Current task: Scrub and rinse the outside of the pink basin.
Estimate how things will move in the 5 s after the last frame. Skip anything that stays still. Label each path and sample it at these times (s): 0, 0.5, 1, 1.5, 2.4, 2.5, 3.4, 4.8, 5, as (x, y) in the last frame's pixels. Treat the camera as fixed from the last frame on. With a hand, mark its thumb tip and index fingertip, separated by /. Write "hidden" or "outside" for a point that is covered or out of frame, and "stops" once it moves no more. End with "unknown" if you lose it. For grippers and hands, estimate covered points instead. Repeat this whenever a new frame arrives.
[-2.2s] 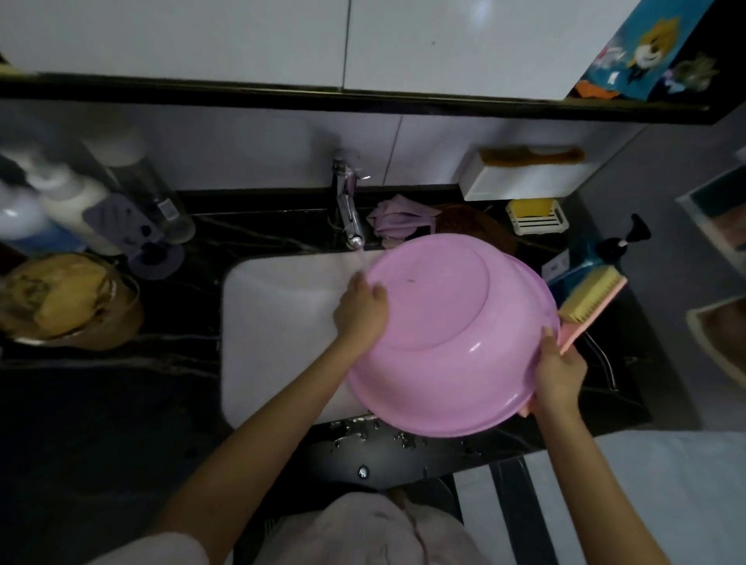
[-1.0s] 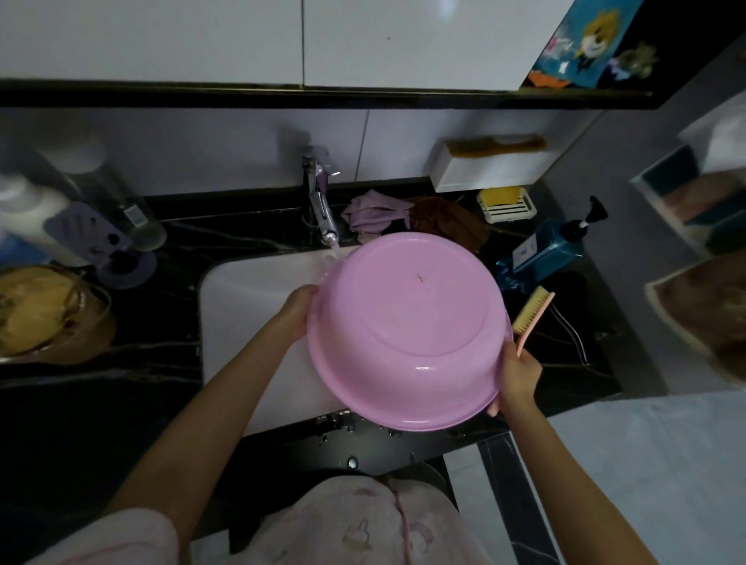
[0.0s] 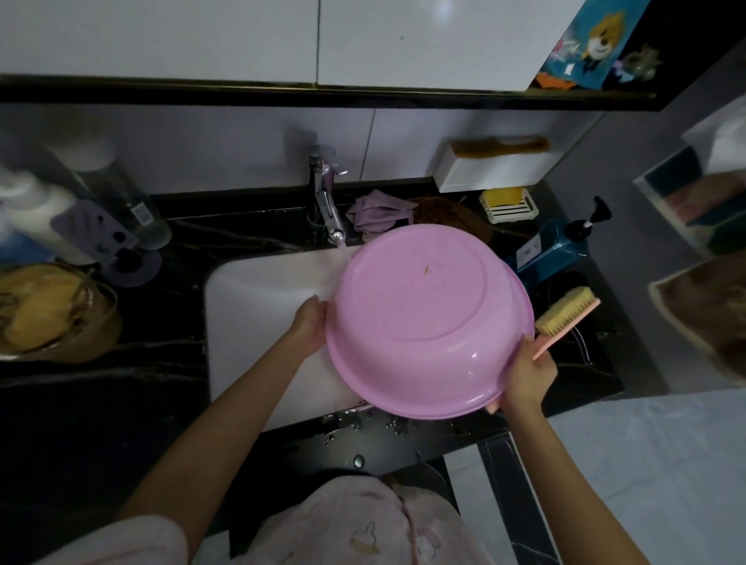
pink plastic basin: (429, 320) (432, 323) (425, 327) (428, 329) (440, 322) (441, 322) (460, 319) (451, 315) (450, 316)
pink scrub brush with yellow bristles: (548, 341) (545, 353) (539, 335) (542, 340) (553, 333) (558, 323) (574, 353) (565, 346) (557, 361)
left hand: (319, 298)/(343, 303) (344, 290)/(362, 299) (335, 285)/(350, 291) (352, 282)/(359, 287) (356, 280)/(366, 287) (356, 282)/(364, 289) (365, 302)/(382, 305) (357, 296)/(365, 298) (366, 258)/(377, 260)
right hand: (526, 336)/(518, 337) (519, 357)/(512, 350) (517, 328)/(512, 331) (522, 336)/(514, 338) (528, 334)/(523, 334) (533, 313)/(531, 315) (550, 339)/(539, 341) (538, 327)/(533, 327) (536, 339)/(530, 340)

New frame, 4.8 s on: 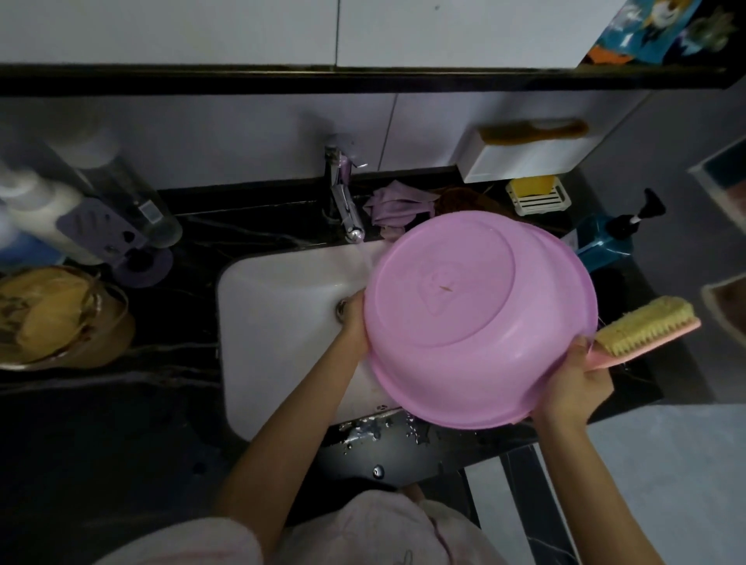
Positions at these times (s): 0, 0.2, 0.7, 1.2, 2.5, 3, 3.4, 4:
pink plastic basin: (479, 318) (477, 320) (484, 320) (463, 320) (338, 342) (347, 340) (348, 336) (341, 339)
pink scrub brush with yellow bristles: (608, 358) (599, 373) (607, 373) (595, 371) (403, 282) (362, 257) (389, 283) (399, 307)
left hand: (376, 294)/(385, 297) (387, 255)/(398, 257) (381, 325)/(390, 323) (356, 321)/(372, 314) (245, 350)/(254, 345) (248, 352)/(259, 348) (241, 346)/(248, 346) (238, 346)/(248, 348)
right hand: (579, 336)/(571, 334) (575, 348)/(567, 347) (583, 354)/(573, 349) (566, 363)/(562, 357) (386, 278)/(389, 282) (346, 242)/(346, 265) (387, 279)/(381, 296) (401, 308)/(381, 294)

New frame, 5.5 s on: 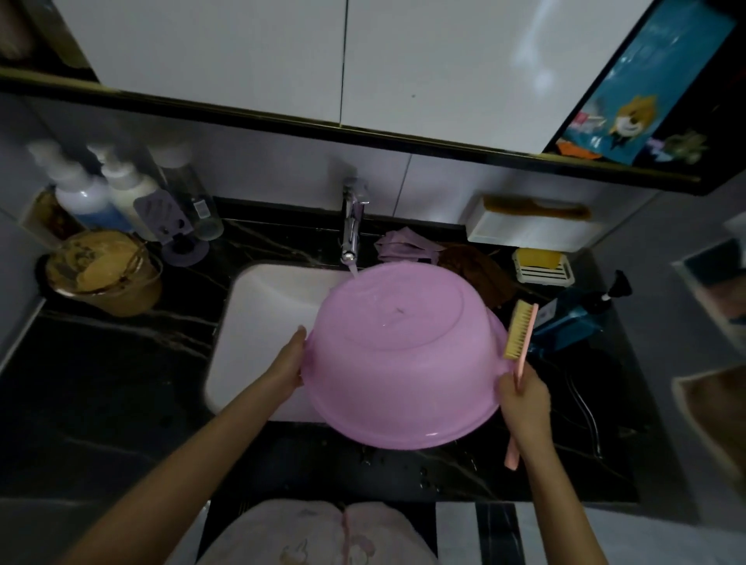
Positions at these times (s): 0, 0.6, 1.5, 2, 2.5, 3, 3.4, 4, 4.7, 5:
pink plastic basin: (404, 353) (352, 365) (272, 351) (302, 354) (338, 361) (386, 354) (409, 354) (397, 353) (416, 348) (408, 342)
pink scrub brush with yellow bristles: (519, 373) (463, 375) (368, 335) (400, 322) (433, 312) (496, 337) (529, 363) (506, 375) (518, 383) (504, 378)
left hand: (300, 325)/(317, 340) (240, 338)/(244, 352) (150, 366)/(171, 369) (182, 362)/(203, 368) (233, 340)/(247, 346) (295, 309)/(312, 319) (329, 330)/(329, 342) (320, 299)/(345, 315) (341, 317)/(355, 320) (331, 319)/(346, 318)
right hand: (501, 371)/(497, 364) (448, 368)/(441, 359) (352, 327)/(351, 338) (391, 324)/(388, 334) (418, 310)/(416, 319) (486, 330)/(485, 330) (507, 352)/(508, 353) (484, 350)/(498, 349) (495, 361)/(496, 361) (484, 358)/(481, 356)

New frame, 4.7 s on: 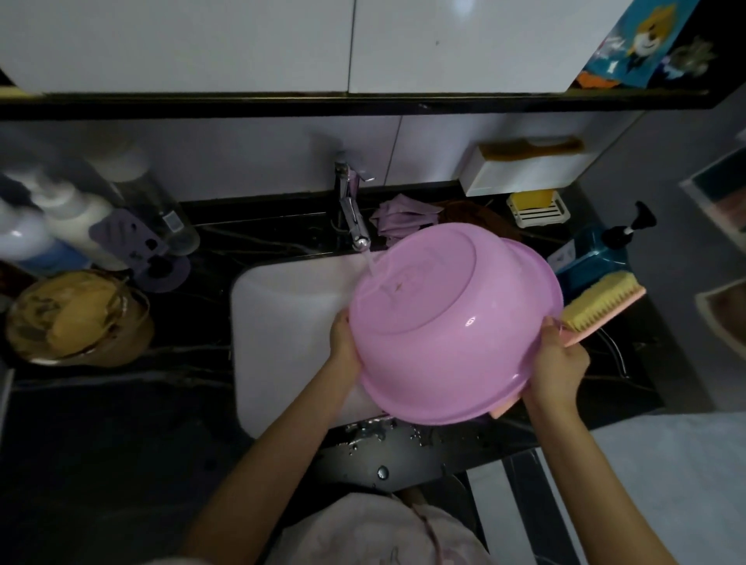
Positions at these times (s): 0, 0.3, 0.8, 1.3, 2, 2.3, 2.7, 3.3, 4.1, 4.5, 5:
pink plastic basin: (453, 323) (444, 318) (464, 325) (471, 334) (428, 328) (467, 339) (458, 322) (409, 374) (363, 401) (304, 440) (369, 352)
pink scrub brush with yellow bristles: (571, 337) (559, 335) (582, 326) (601, 322) (544, 314) (578, 310) (584, 329) (483, 307) (463, 328) (479, 337) (521, 321)
left hand: (361, 306)/(376, 305) (351, 310)/(366, 306) (349, 225)/(353, 181) (359, 220)/(373, 189) (364, 373)/(352, 307) (433, 447)/(378, 347) (374, 403)/(400, 348) (321, 460)/(354, 412) (317, 553)/(265, 490) outside/(266, 557) (329, 433)/(311, 411)
right hand: (545, 320)/(542, 318) (534, 320)/(529, 318) (554, 311)/(545, 316) (573, 305)/(568, 305) (525, 312)/(517, 302) (551, 307)/(551, 296) (566, 305)/(559, 319) (492, 320)/(485, 285) (463, 346)/(456, 316) (481, 346)/(478, 336) (530, 331)/(524, 325)

